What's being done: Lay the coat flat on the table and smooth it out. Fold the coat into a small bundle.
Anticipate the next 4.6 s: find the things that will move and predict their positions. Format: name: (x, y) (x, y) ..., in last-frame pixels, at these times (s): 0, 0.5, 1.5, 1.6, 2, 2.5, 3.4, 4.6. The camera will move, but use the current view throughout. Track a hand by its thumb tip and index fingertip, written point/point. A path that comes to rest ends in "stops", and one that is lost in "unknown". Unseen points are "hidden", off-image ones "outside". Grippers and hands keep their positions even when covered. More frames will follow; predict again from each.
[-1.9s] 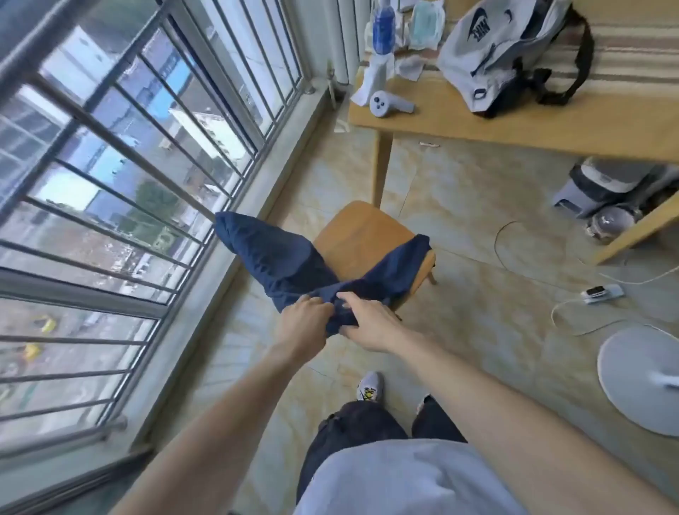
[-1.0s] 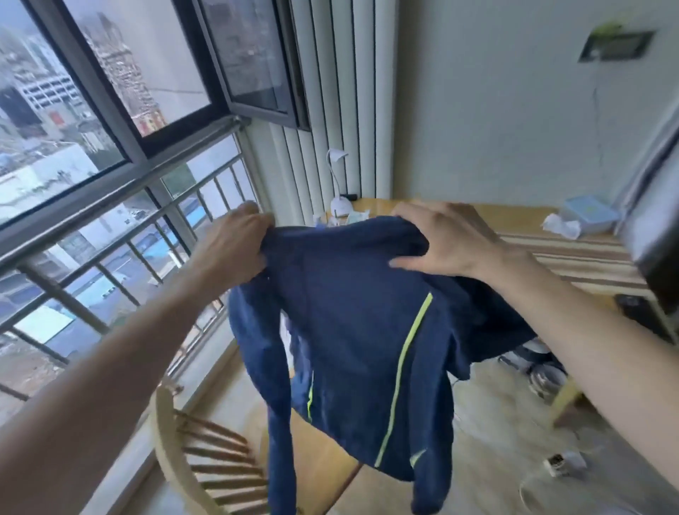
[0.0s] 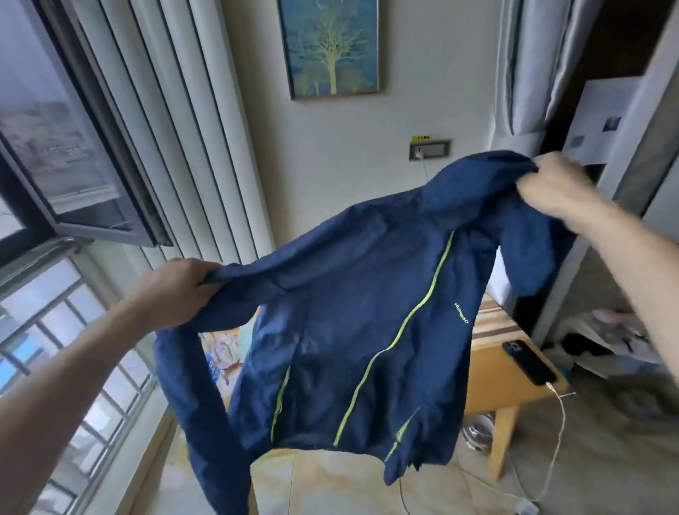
navy blue hooded coat: (366, 319) (416, 259) (395, 330) (395, 339) (399, 346) (402, 334) (401, 339) (409, 328)
left hand: (217, 277)/(218, 282) (295, 233)/(305, 218) (337, 310)/(330, 300) (345, 323)/(338, 316) (343, 344)/(335, 330) (351, 291)/(344, 286) (365, 295)/(363, 290) (427, 330)/(421, 320)
right hand: (533, 179)/(521, 180) (458, 142)/(447, 139) (409, 280)/(414, 275) (424, 304)/(434, 299) (456, 293)/(460, 300) (409, 273)/(414, 276) (435, 334)/(425, 330) (509, 299)/(511, 302)

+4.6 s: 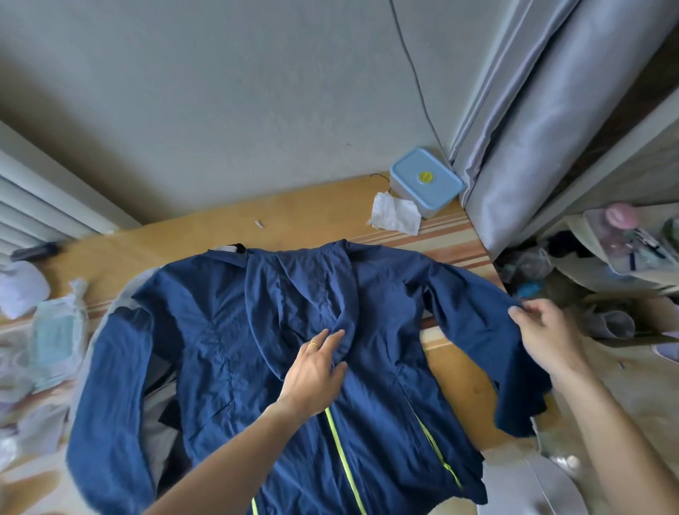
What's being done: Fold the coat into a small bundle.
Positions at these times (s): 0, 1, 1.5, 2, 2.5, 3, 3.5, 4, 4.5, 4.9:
navy blue hooded coat: (308, 366) (299, 370) (296, 367) (295, 366) (280, 361) (286, 369) (255, 373) (311, 364) (307, 362) (317, 376)
left hand: (344, 360)/(340, 326) (258, 350)/(260, 345) (201, 312)/(218, 316) (162, 309)/(176, 298) (140, 347)/(118, 334) (58, 403)/(59, 406) (127, 315)/(122, 305) (215, 343)/(221, 314) (210, 357)/(216, 348) (255, 391)/(247, 357)
right hand: (512, 309)/(515, 312) (380, 317)/(370, 303) (385, 318)/(365, 288) (364, 317)/(343, 302) (259, 350)/(254, 324) (116, 435)/(142, 408) (290, 284)/(281, 277) (377, 297)/(408, 275) (429, 293)/(406, 280) (364, 344)/(365, 312)

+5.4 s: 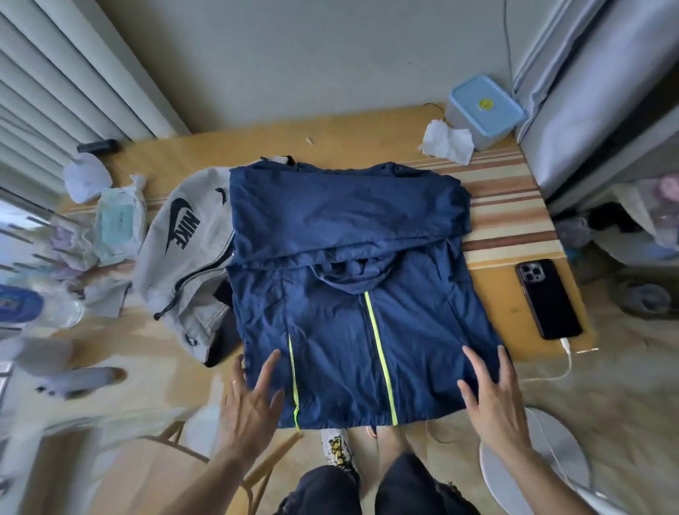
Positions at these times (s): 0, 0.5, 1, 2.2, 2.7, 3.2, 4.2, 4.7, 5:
navy blue hooded coat: (359, 292) (351, 298) (353, 280) (391, 199) (417, 211) (415, 219) (408, 231) (438, 232) (437, 235)
left hand: (281, 396)/(273, 355) (267, 423)/(271, 403) (246, 338)/(257, 324) (369, 167)/(359, 168) (397, 228)/(396, 211) (378, 256)/(398, 236) (377, 211)/(356, 229) (446, 244)/(447, 221) (432, 239)/(428, 213)
right hand: (463, 387)/(470, 352) (481, 402)/(461, 395) (476, 302)/(472, 288) (392, 184)/(386, 178) (436, 219)/(439, 201) (427, 238)/(427, 223) (396, 234)/(398, 237) (448, 225)/(469, 202) (452, 236)/(455, 209)

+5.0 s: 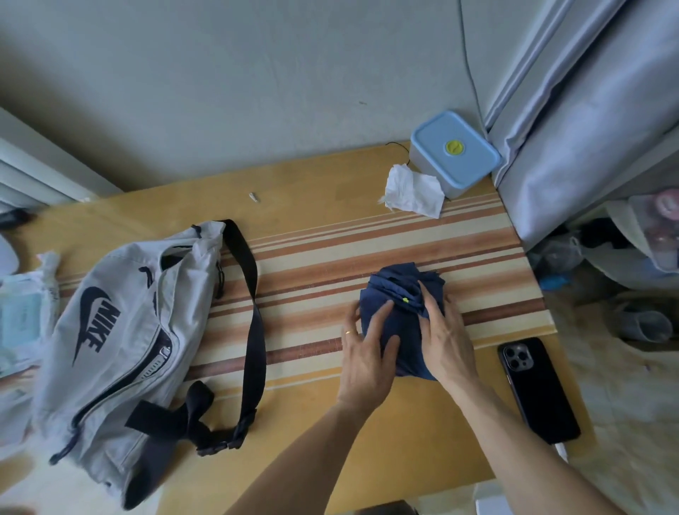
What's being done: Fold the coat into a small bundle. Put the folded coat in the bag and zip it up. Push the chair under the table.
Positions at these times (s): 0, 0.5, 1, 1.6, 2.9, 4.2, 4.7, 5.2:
navy blue hooded coat: (403, 316) (256, 373) (138, 343) (106, 334) hidden hidden hidden hidden
grey Nike waist bag: (127, 353) (127, 353) (132, 342) (103, 343) (108, 346) (132, 352) (137, 343) (137, 343)
left hand: (394, 336)/(388, 301) (248, 363)/(223, 308) (71, 396)/(87, 384) outside/(18, 364) (9, 484)/(13, 466) (30, 472)/(33, 492) outside outside
right hand: (421, 319)/(422, 285) (267, 355)/(281, 303) (149, 330)/(167, 301) (63, 351)/(94, 325) outside (93, 361)/(107, 315) outside unknown

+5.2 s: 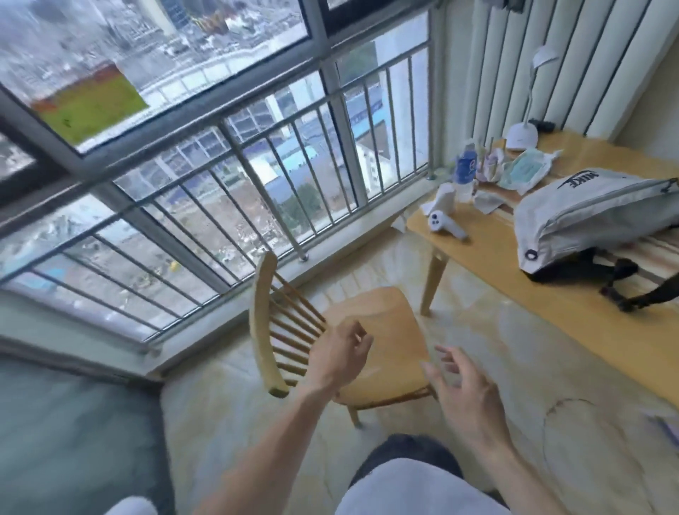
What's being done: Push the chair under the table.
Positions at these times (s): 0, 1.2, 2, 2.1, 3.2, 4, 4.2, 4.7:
wooden spindle-back chair: (350, 340) (288, 322) (272, 304) (268, 301) (349, 272) (481, 259) (502, 277) (521, 300)
left hand: (371, 330)/(365, 336) (247, 312)/(254, 309) (250, 287)/(256, 258) (251, 286)/(256, 280) (340, 246)/(343, 252) (456, 247)/(465, 249) (470, 262)/(479, 263) (486, 270)/(475, 276)
right hand: (426, 363)/(430, 348) (255, 352)/(262, 358) (252, 351)/(267, 373) (255, 352)/(263, 386) (353, 287)/(366, 298) (505, 284)/(506, 283) (527, 298)/(527, 295) (558, 318)/(555, 330)

